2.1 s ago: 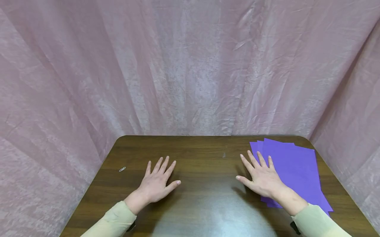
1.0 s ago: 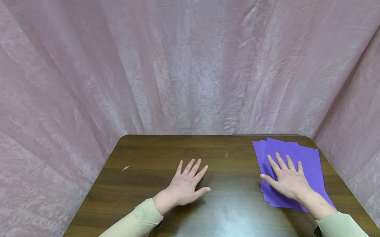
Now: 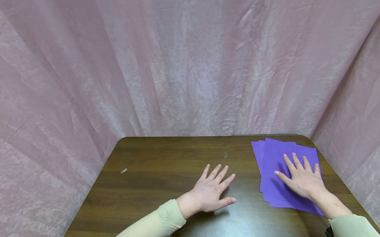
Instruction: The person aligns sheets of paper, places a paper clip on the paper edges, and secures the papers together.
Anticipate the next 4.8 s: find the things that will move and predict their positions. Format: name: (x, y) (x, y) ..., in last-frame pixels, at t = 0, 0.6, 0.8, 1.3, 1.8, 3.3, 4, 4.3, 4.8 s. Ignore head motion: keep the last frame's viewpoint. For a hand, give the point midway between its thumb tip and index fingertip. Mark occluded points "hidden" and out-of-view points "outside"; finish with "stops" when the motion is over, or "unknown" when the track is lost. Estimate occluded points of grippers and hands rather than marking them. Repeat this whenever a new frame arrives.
stack of purple paper sheets: (290, 173) (290, 173) (290, 173) (290, 174) (286, 174) (254, 175) (243, 175) (239, 176) (231, 175)
left hand: (233, 185) (260, 199) (270, 205) (276, 205) (271, 205) unknown
right hand: (278, 162) (296, 163) (298, 164) (297, 167) unknown

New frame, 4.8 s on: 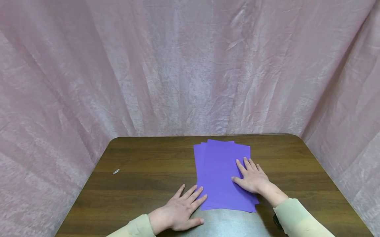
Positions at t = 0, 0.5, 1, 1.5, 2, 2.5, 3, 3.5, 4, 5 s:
stack of purple paper sheets: (224, 174) (216, 175) (207, 176) (205, 177) stops
right hand: (232, 168) (224, 169) (216, 170) (214, 170) (223, 161) (238, 164) (237, 169) stops

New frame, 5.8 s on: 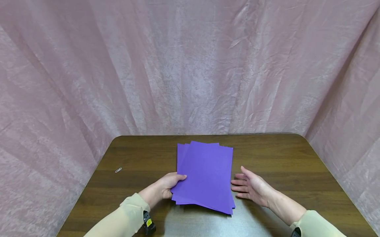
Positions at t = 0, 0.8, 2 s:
stack of purple paper sheets: (204, 175) (207, 175) (210, 165)
left hand: (186, 176) (188, 178) (190, 161)
right hand: (236, 172) (223, 176) (225, 160)

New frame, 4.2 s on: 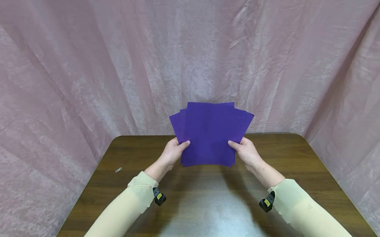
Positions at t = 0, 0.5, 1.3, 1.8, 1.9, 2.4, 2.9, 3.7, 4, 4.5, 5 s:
left hand: (189, 140) (189, 141) (191, 141) (191, 142) (191, 142) (191, 143) stops
right hand: (225, 140) (225, 140) (227, 139) (228, 139) (228, 139) (230, 139) (233, 139) (229, 143) stops

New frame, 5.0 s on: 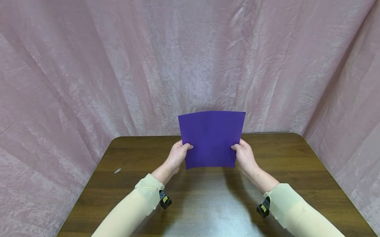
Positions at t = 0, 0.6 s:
right hand: (229, 143) (232, 115)

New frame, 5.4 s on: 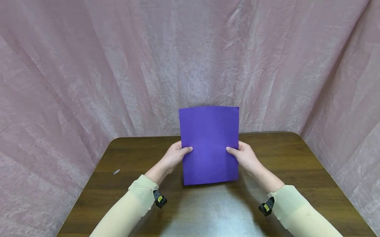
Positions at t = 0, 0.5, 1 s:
stack of purple paper sheets: (210, 145) (210, 153) (209, 158)
left hand: (192, 146) (192, 150) (192, 155)
right hand: (224, 147) (223, 154) (222, 159)

